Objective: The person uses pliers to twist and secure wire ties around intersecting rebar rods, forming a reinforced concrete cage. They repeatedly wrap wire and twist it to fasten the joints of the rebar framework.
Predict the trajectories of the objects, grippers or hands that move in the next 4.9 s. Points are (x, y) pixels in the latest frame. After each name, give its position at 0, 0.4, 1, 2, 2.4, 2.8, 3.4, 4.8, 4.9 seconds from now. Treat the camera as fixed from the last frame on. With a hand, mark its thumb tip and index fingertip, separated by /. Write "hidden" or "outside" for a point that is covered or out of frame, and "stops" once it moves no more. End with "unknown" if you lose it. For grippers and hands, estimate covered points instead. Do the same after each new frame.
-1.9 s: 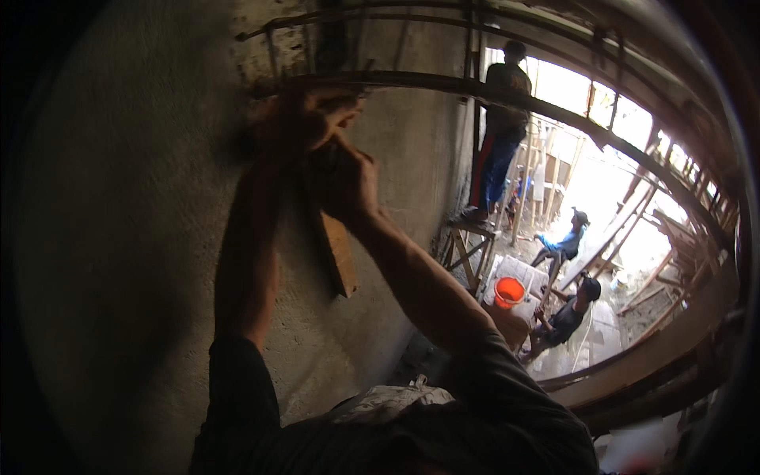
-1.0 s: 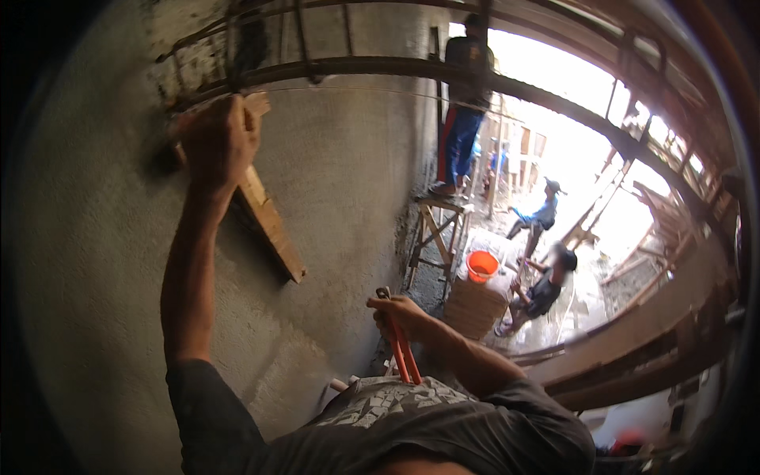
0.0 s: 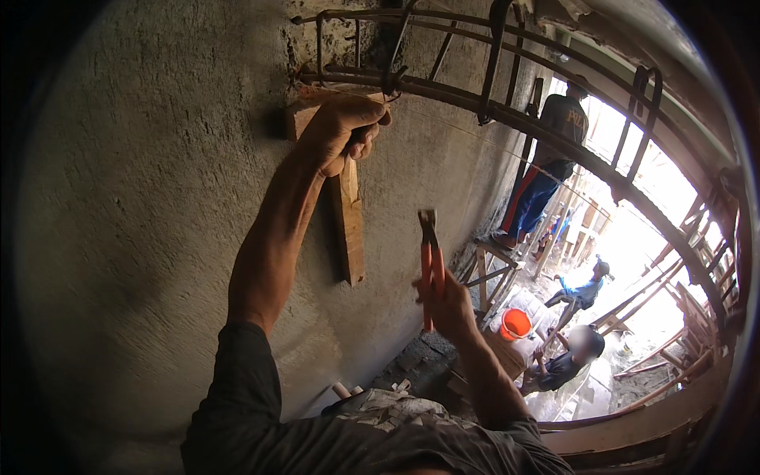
orange-handled pliers: (431, 264) (385, 165) (379, 156) (411, 160) (395, 177) (408, 171) (407, 167) (426, 145) (427, 145)
thin tie wire: (389, 102) (387, 103) (388, 102) (424, 214) (437, 260) (472, 252) hidden hidden hidden
left hand: (381, 107)/(384, 123) (378, 111)/(380, 117) (377, 117)/(375, 117) (422, 125)/(419, 126) (415, 128)/(408, 154) (424, 120)/(420, 145) (404, 134)/(417, 139) (442, 124)/(437, 137) (443, 124)/(438, 136)
right hand: (420, 284)/(422, 272) (368, 197)/(388, 158) (359, 190)/(384, 154) (412, 195)/(425, 182) (386, 227)/(389, 223) (408, 205)/(430, 185) (391, 213)/(403, 196) (423, 177)/(442, 170) (425, 177)/(444, 168)

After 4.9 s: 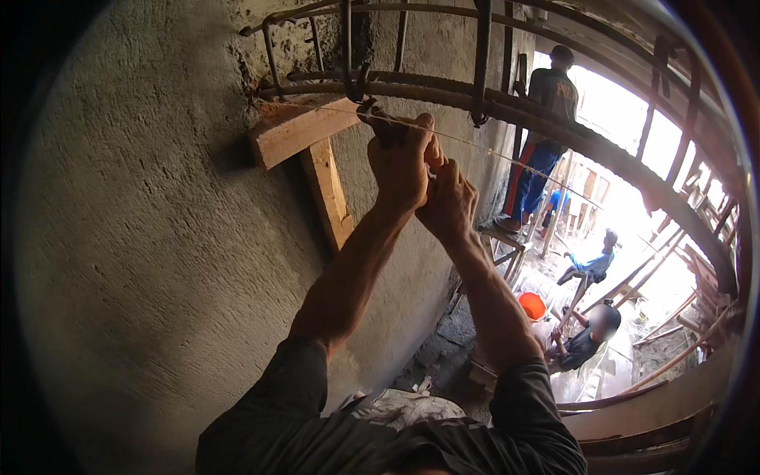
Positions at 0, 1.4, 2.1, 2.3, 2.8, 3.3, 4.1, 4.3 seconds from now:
orange-handled pliers: (413, 147) (440, 159) (438, 174) (468, 226) (462, 267) (441, 248) (390, 171) (372, 154)
thin tie wire: hidden hidden hidden hidden (424, 271) (363, 229) (325, 122) (321, 116)
left hand: (428, 122)/(424, 137) (423, 99)/(441, 134) (439, 140)/(440, 148) (460, 212)/(463, 202) (415, 256)/(415, 254) (375, 240)/(380, 240) (273, 131)/(271, 120) (259, 96)/(261, 78)
right hand: (417, 181)/(436, 169) (465, 205)/(479, 184) (439, 218)/(446, 197) (442, 263)/(445, 251) (454, 280)/(457, 263) (416, 254)/(419, 242) (373, 155)/(381, 167) (353, 138)/(361, 146)

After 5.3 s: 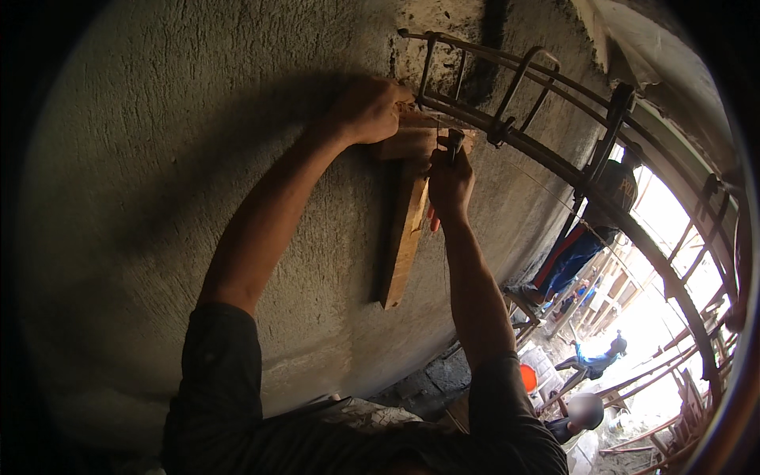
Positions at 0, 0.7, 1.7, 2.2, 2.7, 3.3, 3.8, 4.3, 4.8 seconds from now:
orange-handled pliers: (446, 176) (455, 153) (433, 174) (431, 164) (436, 164) (430, 153) (434, 156) (431, 167) (434, 165)
thin tie wire: (438, 133) (439, 125) (422, 138) (418, 144) (419, 151) (404, 138) (407, 144) (410, 151) (417, 134)
left hand: (389, 104)/(401, 101) (413, 111)/(401, 102) (405, 115)/(394, 117) (407, 140)/(393, 141) (402, 162)/(398, 157) (400, 146)/(394, 152) (407, 169)/(399, 163) (405, 170)/(394, 166) (430, 70)/(402, 85)
right hand: (440, 149)/(439, 149) (440, 137)/(442, 135) (427, 160)/(426, 157) (423, 139)/(425, 138) (419, 143)/(422, 139) (401, 142)/(415, 116) (420, 143)/(422, 135) stops

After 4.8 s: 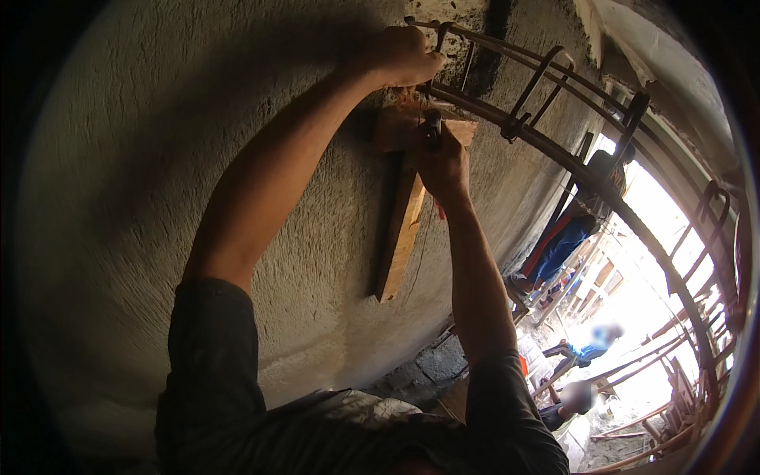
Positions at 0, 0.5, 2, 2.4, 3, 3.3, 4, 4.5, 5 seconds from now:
orange-handled pliers: (436, 157) (439, 163) (422, 355) (400, 414) (444, 410) (421, 427) (332, 383) (332, 387) (341, 391)
left hand: (436, 60)/(406, 74) (451, 52)/(433, 53) (394, 74)/(387, 60) (406, 93)/(386, 62) (468, 395)/(462, 403) (445, 422)/(434, 426) (344, 398)/(335, 390) (343, 399)/(335, 391) (356, 400)/(349, 395)
right hand: (419, 130)/(422, 130) (425, 131)/(425, 135) (443, 334)/(436, 337) (397, 407)/(391, 409) (468, 406)/(437, 402) (424, 440)/(399, 438) outside outside outside

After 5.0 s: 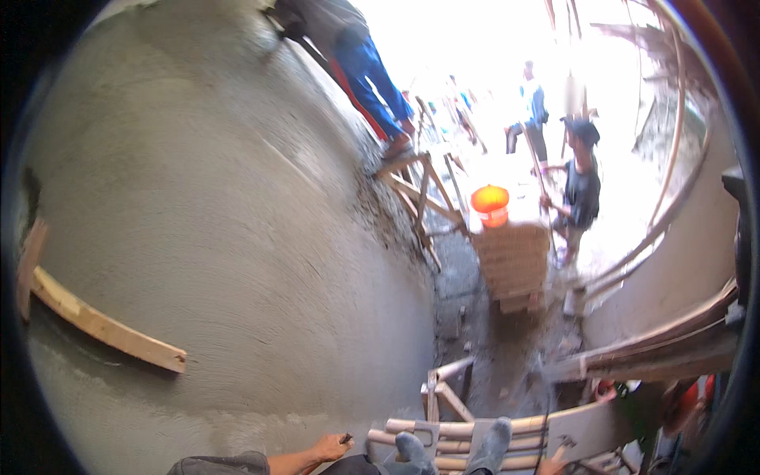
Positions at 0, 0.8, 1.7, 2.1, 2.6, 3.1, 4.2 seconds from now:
claw hammer with wooden handle: (559, 457) (271, 232) (68, 219) (62, 222) (80, 231) (74, 218) (74, 221)
right hand: (553, 454)/(569, 446) (273, 250)/(272, 234) (65, 205)/(60, 207) (63, 213)/(56, 211) (75, 218)/(73, 211) (73, 210)/(69, 201) (78, 233)/(73, 215)

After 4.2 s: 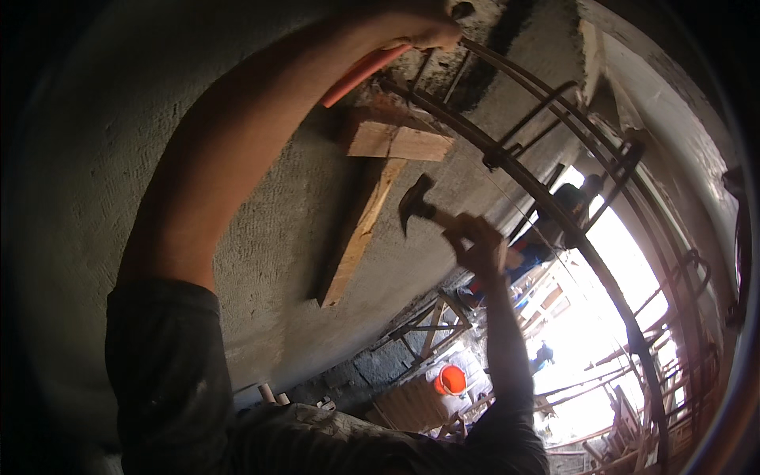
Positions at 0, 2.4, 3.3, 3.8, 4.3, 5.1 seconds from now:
orange-handled pliers: (382, 56) hidden (385, 328) (399, 244) (404, 203) (420, 194)
thin tie wire: (391, 145) (391, 145) (391, 145) (391, 145) (397, 131) (388, 141)

